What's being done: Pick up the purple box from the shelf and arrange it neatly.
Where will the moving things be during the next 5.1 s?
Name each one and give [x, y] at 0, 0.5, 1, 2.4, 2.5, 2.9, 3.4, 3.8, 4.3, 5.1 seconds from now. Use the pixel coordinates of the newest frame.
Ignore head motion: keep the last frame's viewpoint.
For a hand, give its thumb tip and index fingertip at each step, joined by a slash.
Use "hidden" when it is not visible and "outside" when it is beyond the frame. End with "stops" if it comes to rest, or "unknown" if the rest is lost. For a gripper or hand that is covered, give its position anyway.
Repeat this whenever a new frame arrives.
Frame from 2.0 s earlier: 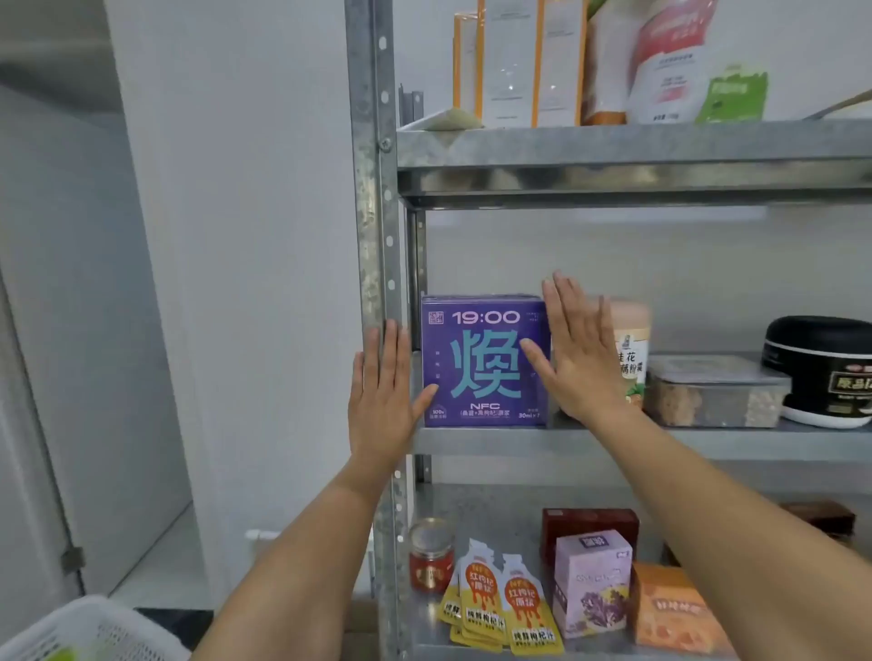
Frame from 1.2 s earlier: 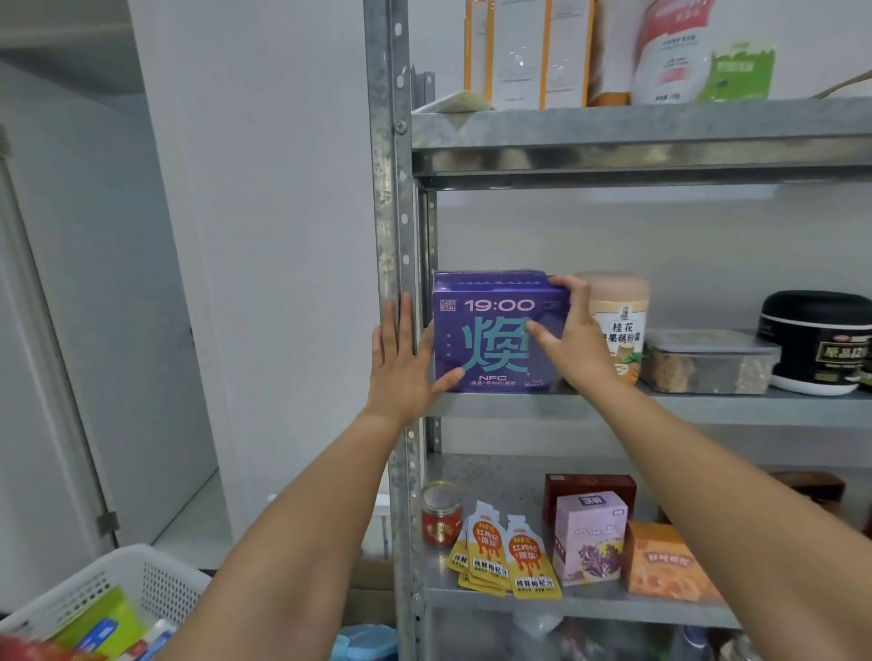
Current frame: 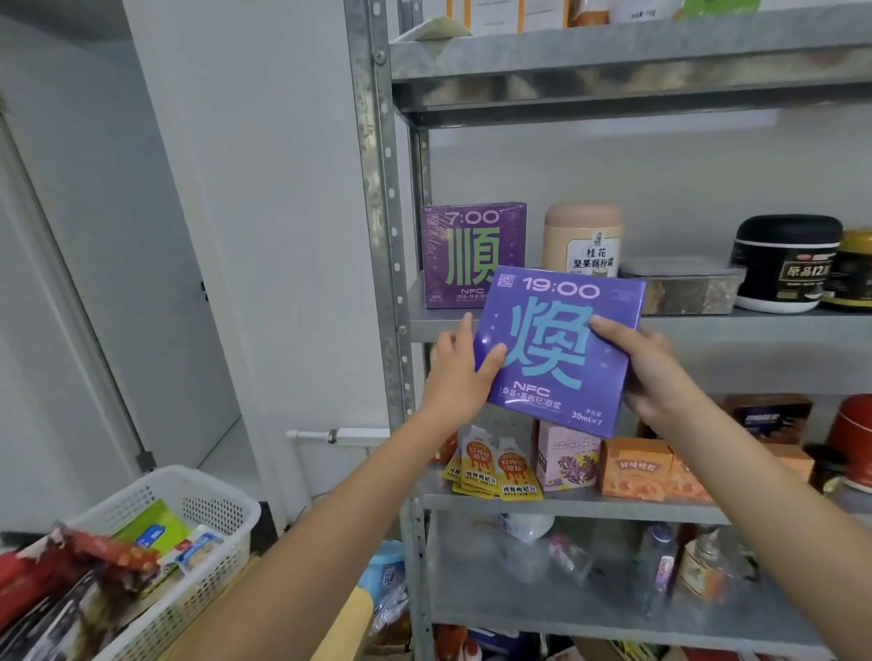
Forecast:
blue-purple 19:00 box: [556, 348] [541, 344] [574, 345] [544, 372] [547, 376] [534, 397] [506, 371] [503, 356] [507, 323] [529, 343]
left hand: [511, 343]/[479, 315] [527, 405]/[512, 337] [542, 415]/[531, 372] [496, 406]/[486, 392] [474, 394]/[483, 390] [456, 360]/[478, 391] [435, 348]/[454, 375] [423, 336]/[456, 363] [539, 331]/[510, 317] [499, 344]/[495, 318]
right hand: [585, 321]/[586, 318] [578, 301]/[570, 313] [609, 286]/[589, 291] [604, 258]/[607, 325] [605, 256]/[604, 324] [575, 257]/[580, 275] [570, 335]/[556, 368] [542, 394]/[539, 359] [511, 393]/[541, 339] [561, 376]/[569, 347]

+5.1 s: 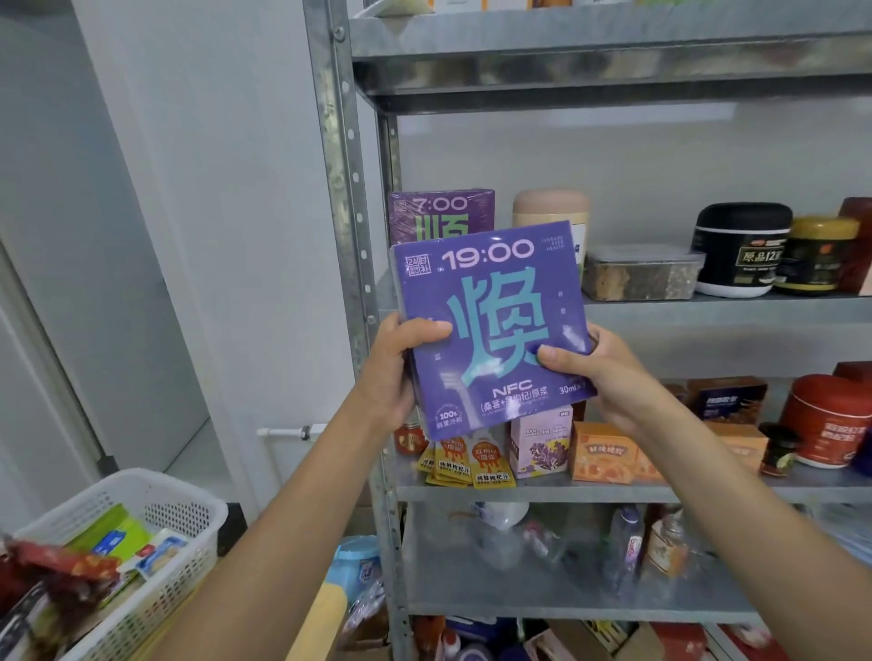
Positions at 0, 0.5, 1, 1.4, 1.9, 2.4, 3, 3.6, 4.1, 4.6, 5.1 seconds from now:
blue-purple 19:00 box: [495, 328] [482, 316] [449, 313] [407, 297] [380, 300] [390, 295] [382, 318] [394, 270] [442, 243] stops
purple 7:00 box with green character: [441, 221] [441, 221] [441, 221] [441, 221] [441, 221] [445, 240] [447, 237] [584, 270] [575, 303] [526, 319] [513, 315]
left hand: [461, 328]/[460, 303] [446, 305]/[412, 254] [433, 303]/[425, 236] [391, 295]/[385, 242] [368, 291]/[358, 246] [369, 300]/[369, 253] [361, 325]/[365, 282] [383, 267]/[381, 214] [446, 218]/[440, 177] [432, 208]/[434, 180] [438, 246]/[437, 186]
right hand: [527, 361]/[534, 332] [510, 350]/[524, 314] [467, 350]/[482, 313] [439, 334]/[439, 282] [456, 257]/[453, 188] [466, 239]/[460, 197] [487, 260]/[476, 223] [620, 293]/[646, 257] [624, 332]/[638, 297] [557, 350]/[576, 321] [547, 359]/[561, 316]

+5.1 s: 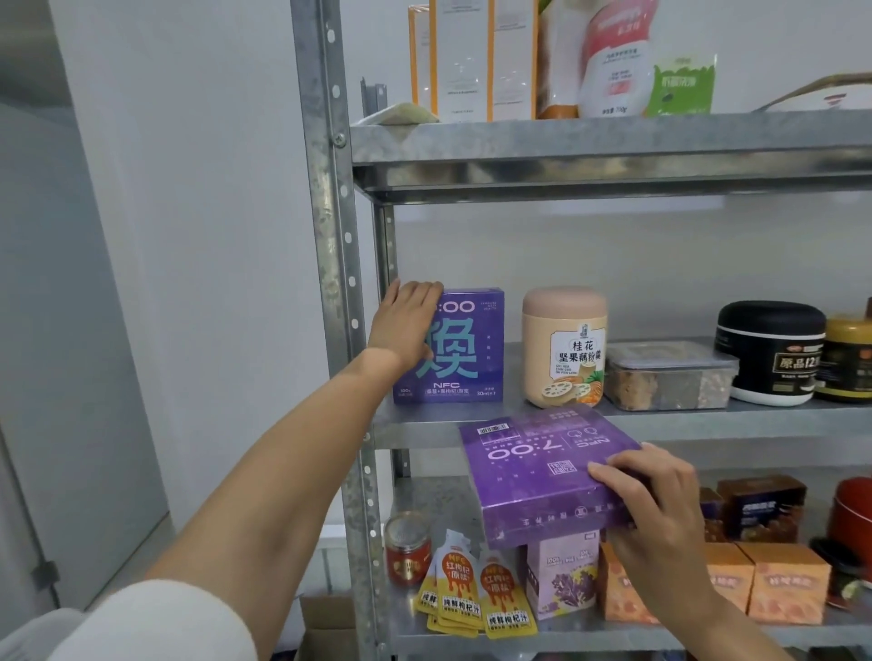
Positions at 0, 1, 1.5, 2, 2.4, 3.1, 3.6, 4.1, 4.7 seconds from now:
blue-purple 19:00 box: [450, 346] [451, 345] [467, 375] stops
purple 7:00 box with green character: [552, 472] [577, 479] [586, 494] [555, 541] [564, 522] [593, 642] [594, 640] [604, 588] [594, 547]
left hand: [440, 347]/[440, 284] [447, 378]/[465, 312] [516, 473]/[509, 430] [456, 457]/[468, 473] [620, 525]/[557, 439] [547, 494]/[529, 454] [494, 506]/[482, 466] [513, 505]/[439, 414] [547, 626]/[437, 440]
right hand: [583, 501]/[600, 453] [628, 496]/[631, 449] [606, 489]/[625, 403] [582, 582]/[571, 520] [546, 547]/[586, 513] outside/[554, 489] [636, 644]/[670, 459] outside/[649, 504] outside/[666, 463]

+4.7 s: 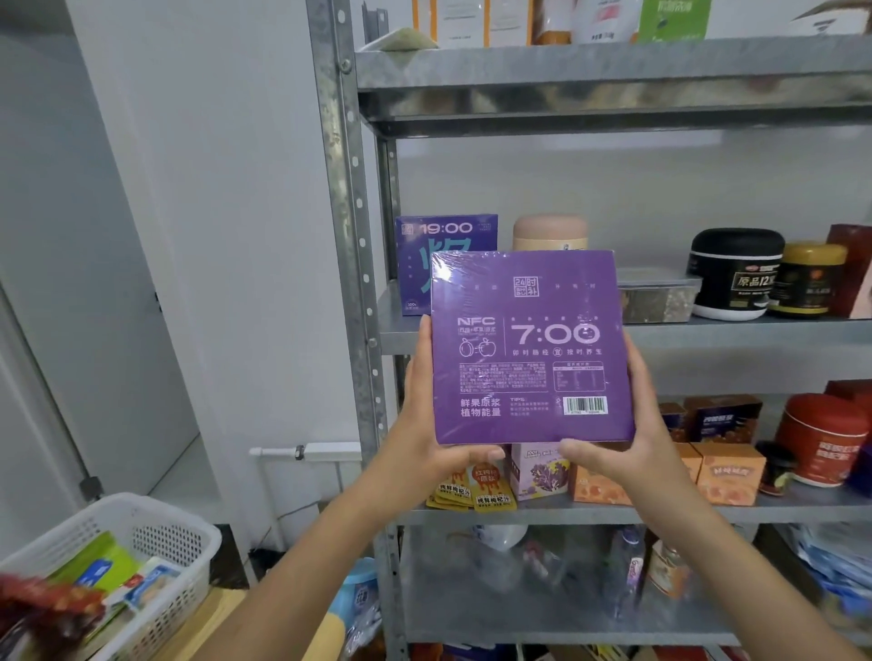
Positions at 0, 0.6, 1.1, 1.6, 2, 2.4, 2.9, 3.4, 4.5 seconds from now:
purple 7:00 box with green character: [530, 348] [542, 351] [504, 384] [529, 381] [528, 362] [527, 354] [557, 338] [560, 324] [579, 376]
left hand: [508, 439]/[432, 317] [556, 432]/[485, 318] [501, 374]/[498, 346] [466, 361]/[489, 353] [450, 350]/[462, 351] [450, 355]/[465, 348] [523, 378]/[473, 314] [494, 353]/[498, 330] [493, 352]/[473, 332]
right hand: [538, 450]/[605, 329] [546, 411]/[577, 374] [580, 400]/[584, 324] [594, 380]/[568, 380] [593, 375]/[594, 356] [562, 397]/[595, 340] [629, 332]/[614, 311] [648, 301]/[651, 256] [614, 336]/[628, 318]

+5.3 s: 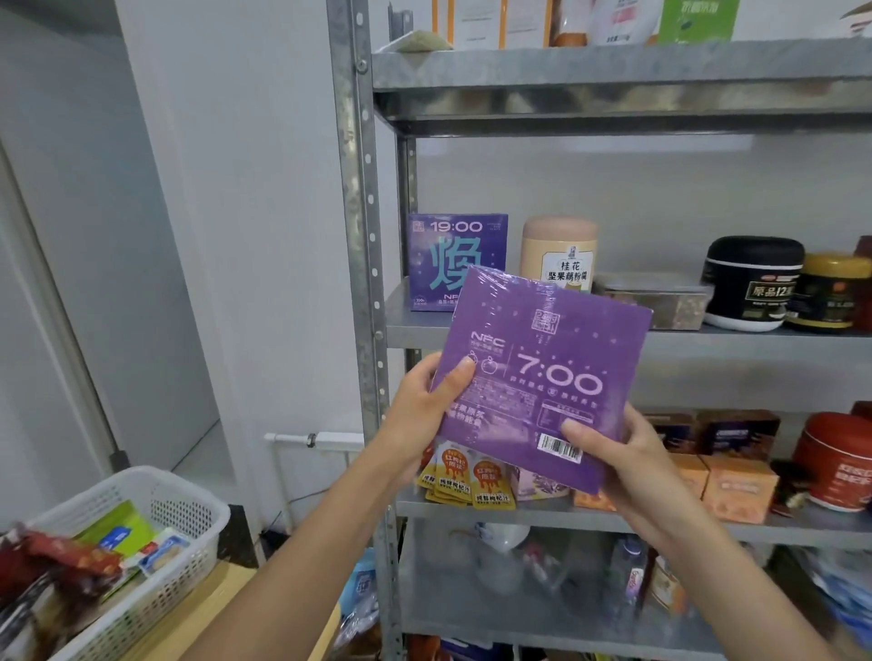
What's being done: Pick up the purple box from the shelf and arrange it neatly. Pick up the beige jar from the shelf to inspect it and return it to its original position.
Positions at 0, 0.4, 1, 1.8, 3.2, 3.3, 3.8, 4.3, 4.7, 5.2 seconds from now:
purple 7:00 box with green character: [538, 377] [512, 351] [502, 318] [465, 275] [449, 266] stops
beige jar with pink lid: [559, 256] [559, 256] [559, 256] [559, 256] [559, 256] [559, 256] [546, 266] [574, 276] [561, 362] [579, 387]
left hand: [473, 359]/[477, 359] [562, 365]/[515, 318] [467, 281]/[459, 271] [450, 275]/[427, 211] [469, 259]/[433, 190] [480, 253]/[454, 185] [490, 271]/[464, 207] [500, 253]/[516, 261] [522, 335]/[558, 353] [519, 360]/[546, 381]
right hand: [568, 436]/[563, 387] [488, 428]/[519, 362] [513, 371]/[536, 329] [469, 311]/[504, 289] [529, 227]/[585, 185] [525, 238]/[562, 200] [531, 259]/[561, 216] [589, 252]/[626, 207] [601, 297]/[605, 275] [610, 359]/[610, 334]

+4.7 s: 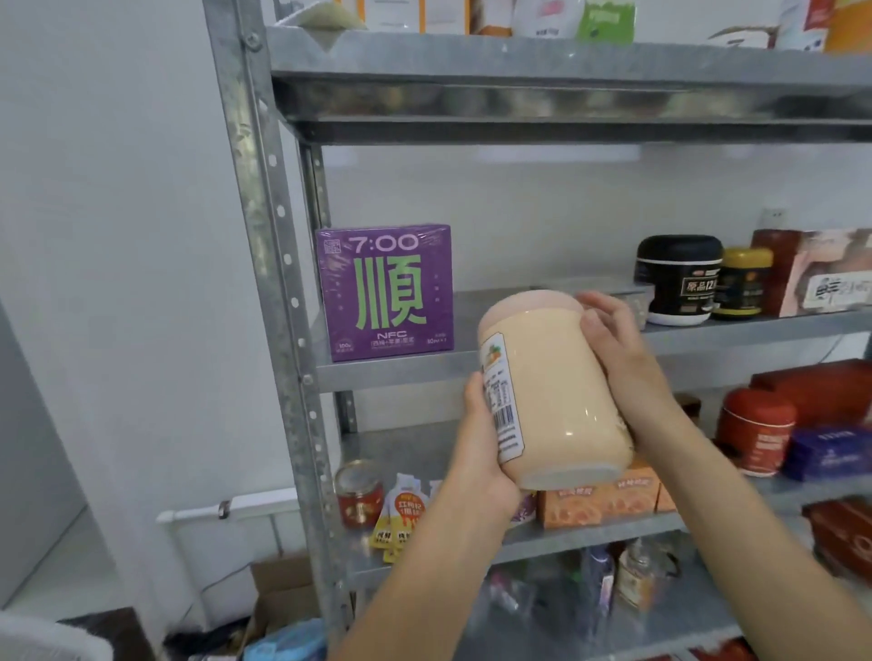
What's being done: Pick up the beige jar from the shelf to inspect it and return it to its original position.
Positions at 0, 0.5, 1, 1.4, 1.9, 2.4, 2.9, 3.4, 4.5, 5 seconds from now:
beige jar with pink lid: [553, 390] [589, 421] [576, 452] [563, 457] [570, 474] [588, 477] [574, 465] [563, 441] [547, 456] [596, 467]
left hand: [495, 361]/[540, 377] [499, 392]/[535, 414] [520, 405]/[540, 402] [507, 406]/[512, 404] [509, 418]/[550, 427] [520, 426]/[555, 435] [531, 407]/[567, 420] [487, 394]/[479, 375] [463, 401]/[524, 423] [496, 392]/[535, 409]
right hand: [582, 309]/[577, 283] [623, 383]/[600, 350] [626, 414]/[567, 411] [624, 427]/[560, 416] [623, 418]/[577, 427] [634, 414]/[585, 423] [631, 424]/[580, 427] [618, 425]/[574, 420] [598, 480]/[557, 416] [666, 446]/[589, 434]

